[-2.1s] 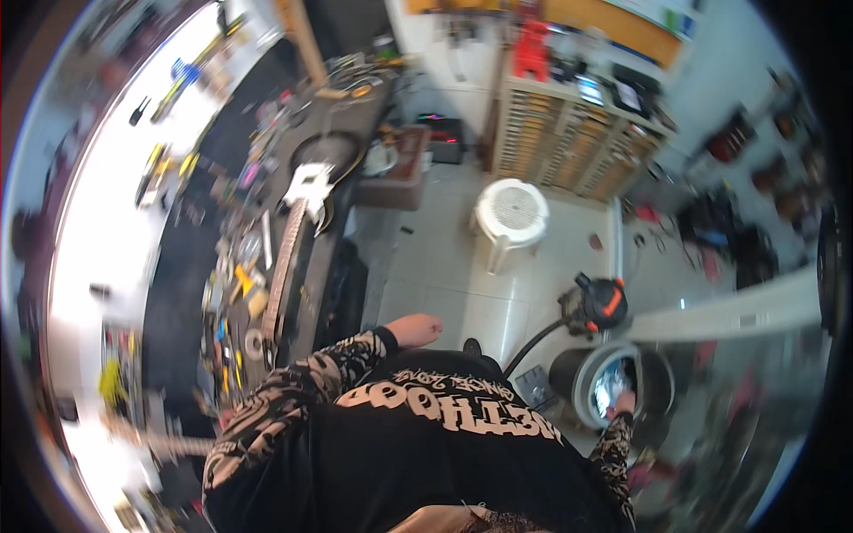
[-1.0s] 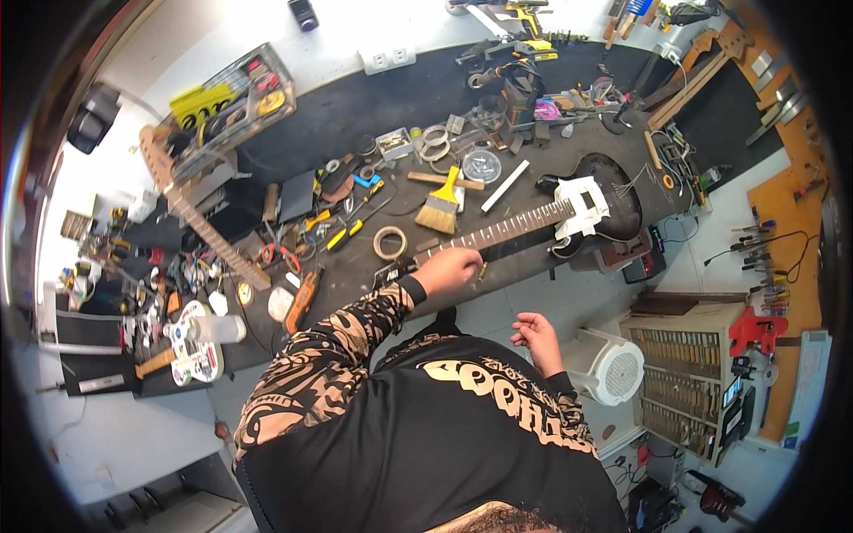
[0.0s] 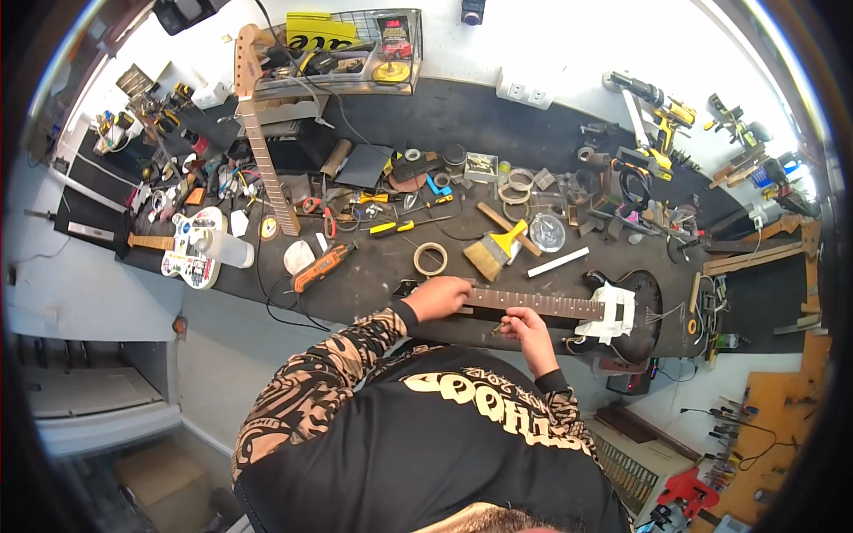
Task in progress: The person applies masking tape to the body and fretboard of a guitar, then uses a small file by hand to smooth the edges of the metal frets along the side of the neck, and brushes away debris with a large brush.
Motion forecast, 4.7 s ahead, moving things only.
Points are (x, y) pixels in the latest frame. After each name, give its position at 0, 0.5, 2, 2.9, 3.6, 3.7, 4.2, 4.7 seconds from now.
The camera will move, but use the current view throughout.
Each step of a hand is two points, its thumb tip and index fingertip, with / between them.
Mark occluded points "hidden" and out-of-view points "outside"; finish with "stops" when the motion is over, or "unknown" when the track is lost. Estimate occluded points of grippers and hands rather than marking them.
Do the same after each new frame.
roll of masking tape: (431, 259) (431, 259) (532, 335) (516, 382) (513, 407) (526, 406) (517, 327) (521, 333)
strip of masking tape: hidden hidden hidden (562, 383) (543, 404) (553, 400) (610, 389) (582, 370)
left hand: (461, 318)/(464, 317) (469, 272)/(472, 268) (522, 349)/(521, 337) (530, 387)/(529, 377) (534, 401)/(530, 403) (548, 396)/(545, 397) (529, 342)/(534, 331) (571, 369)/(563, 349)
right hand: (514, 317)/(507, 312) (531, 350)/(527, 343) (533, 351)/(543, 333) (595, 383)/(591, 384) (540, 410)/(544, 410) (552, 406)/(557, 407) (615, 390)/(609, 380) (587, 376)/(591, 333)

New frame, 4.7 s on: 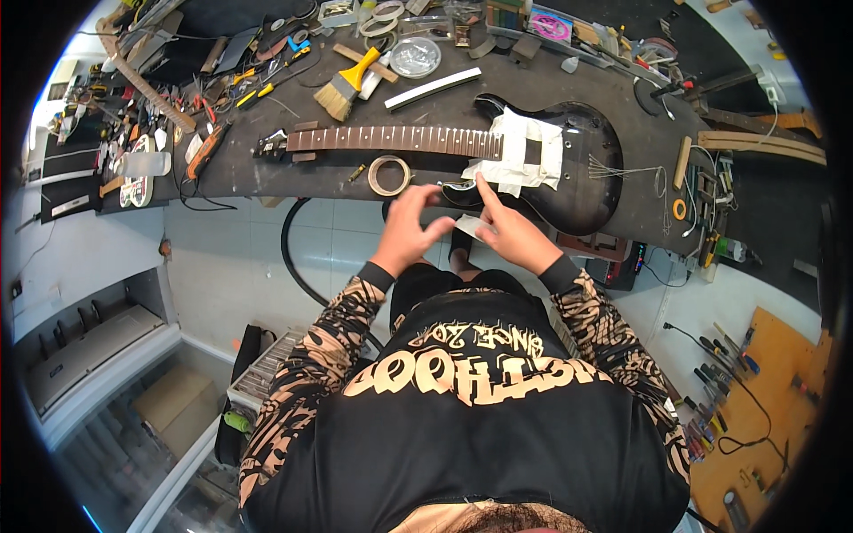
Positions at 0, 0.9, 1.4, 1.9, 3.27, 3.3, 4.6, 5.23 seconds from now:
strip of masking tape: (469, 225) (466, 188) stops
left hand: (451, 221)/(439, 193) (446, 180)/(439, 187) (449, 182)/(440, 189) (447, 192)/(440, 173) (444, 187)/(440, 174) (443, 184)/(442, 176) (442, 185)/(445, 183) (431, 193)/(425, 184)
right hand: (481, 235)/(482, 172) (491, 185)/(504, 190) (490, 182)/(504, 183) (512, 198)/(513, 179) (496, 206)/(479, 176) (491, 207)/(475, 177) (496, 215)/(485, 184) (505, 222)/(484, 193)

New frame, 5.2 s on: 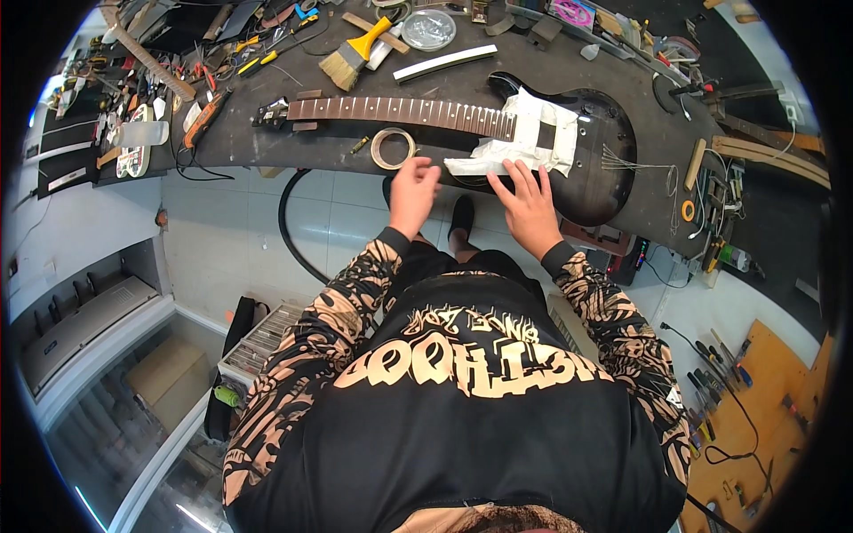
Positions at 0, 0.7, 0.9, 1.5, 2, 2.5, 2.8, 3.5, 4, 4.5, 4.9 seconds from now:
roll of masking tape: (392, 148) (426, 220) (440, 227) (415, 239) (412, 236) (383, 143) (387, 148) stops
strip of masking tape: hidden hidden hidden (471, 236) (470, 211) (496, 219) (489, 208) (483, 197) (491, 179) stops
left hand: (437, 169)/(431, 160) (423, 252)/(424, 236) (436, 255)/(436, 238) (440, 235)/(443, 227) (432, 214)/(430, 218) (412, 154)/(413, 145) (414, 164)/(420, 132) (457, 186)/(452, 188) (459, 176)/(452, 177) stops
right hand: (512, 206)/(493, 174) (442, 220)/(443, 206) (459, 214)/(465, 215) (496, 213)/(499, 184) (438, 230)/(447, 232) (497, 226)/(480, 200) (496, 222)/(512, 163) (501, 216)/(500, 181) (526, 184)/(531, 195) stops

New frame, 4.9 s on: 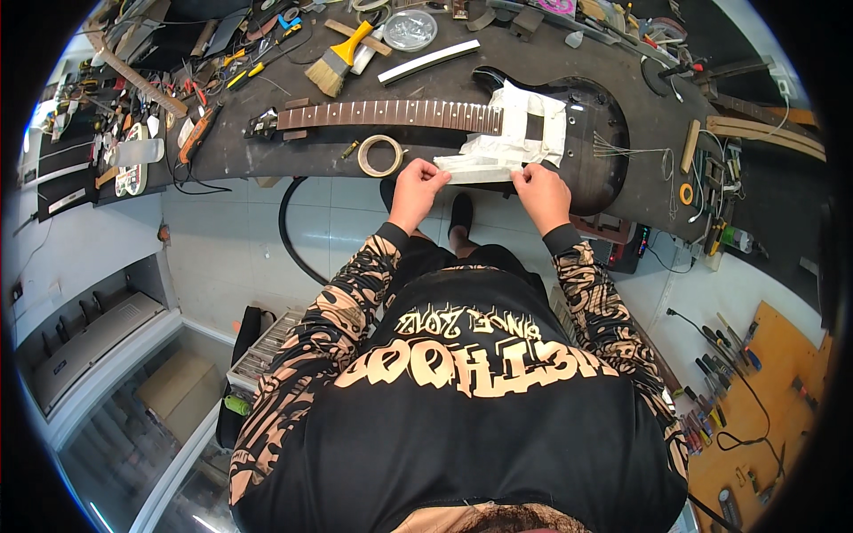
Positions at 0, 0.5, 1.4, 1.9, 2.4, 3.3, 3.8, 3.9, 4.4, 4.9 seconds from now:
strip of masking tape: (480, 175) (484, 170) (491, 174) (482, 175) (455, 170) (456, 175) (487, 171) (489, 173) (496, 174) (501, 175)
left hand: (448, 173)/(438, 175) (490, 169)/(461, 146) (484, 163)/(476, 139) (472, 177)/(461, 156) (447, 178)/(455, 152) (444, 168)/(449, 181) (464, 179)/(460, 168) (468, 180)/(467, 161) (490, 184)/(492, 144) (487, 183)/(501, 170)
right hand: (515, 173)/(527, 182) (500, 169)/(513, 181) (505, 166)/(497, 184) (497, 174)/(503, 182) (457, 184)/(460, 163) (452, 164)/(453, 152) (472, 176)/(464, 190) (480, 177)/(470, 192) (513, 177)/(499, 190) (511, 169)/(494, 178)

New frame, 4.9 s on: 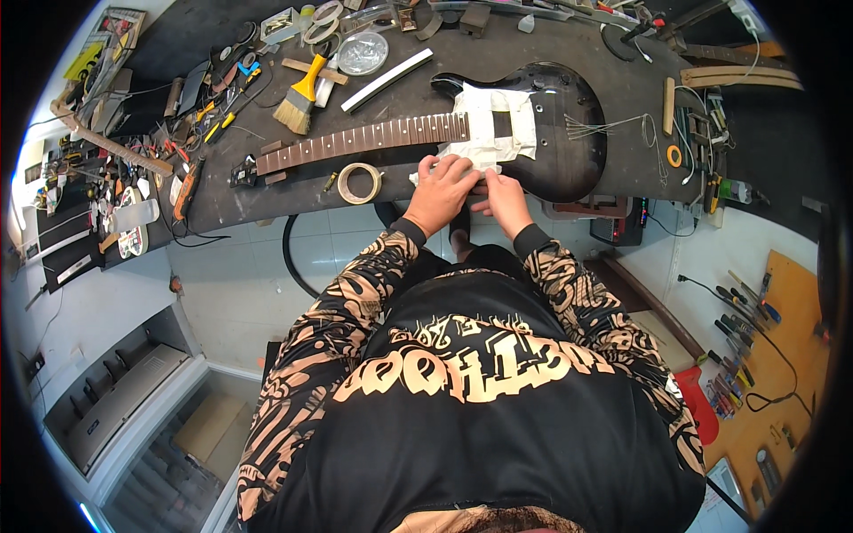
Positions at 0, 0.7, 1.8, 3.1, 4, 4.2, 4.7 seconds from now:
strip of masking tape: (480, 177) (481, 180) (463, 180) (442, 179) hidden hidden hidden
left hand: (467, 189)/(478, 173) (468, 188)/(478, 177) (452, 192)/(435, 164) (422, 190)/(418, 178) (414, 211)/(416, 206) (401, 240)/(403, 234) (394, 256)/(396, 250)
right hand: (489, 169)/(475, 181) (493, 170)/(487, 173) (473, 176)/(467, 183) (448, 197)/(426, 178) (437, 176)/(426, 169) stops

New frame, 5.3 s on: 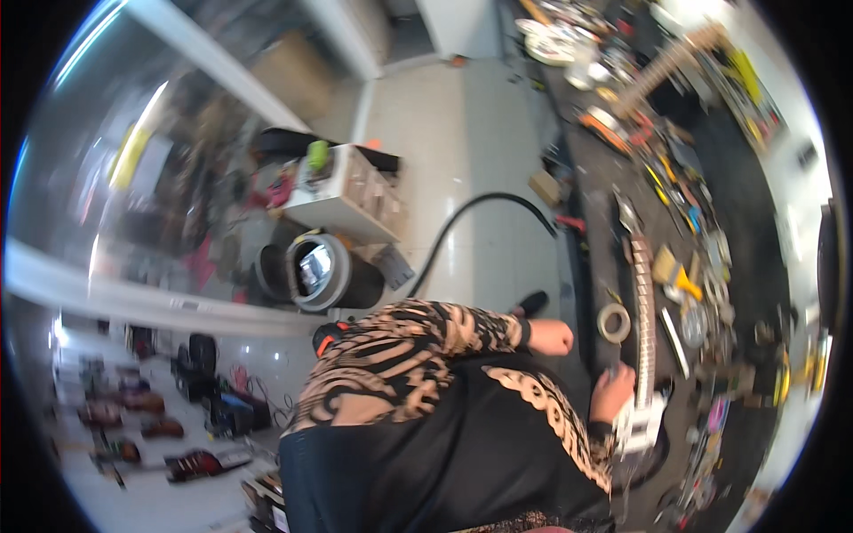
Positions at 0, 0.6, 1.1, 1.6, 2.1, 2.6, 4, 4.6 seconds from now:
small hand file: (613, 294) (613, 294) (613, 294) (613, 294) hidden hidden (624, 380) (633, 379)
left hand: (564, 351)/(564, 352) (557, 364)/(558, 360) (576, 362)/(579, 360) (587, 316)/(589, 318) (623, 301)/(621, 300) (608, 300)/(614, 297) (596, 383)/(603, 379) (602, 381)/(622, 377)
right hand: (608, 371)/(620, 362) (587, 388)/(605, 378) (584, 391)/(606, 378) (577, 387)/(605, 380) (463, 427)/(466, 438) (473, 398)/(473, 403) (628, 379)/(620, 385) (635, 375)/(627, 380)

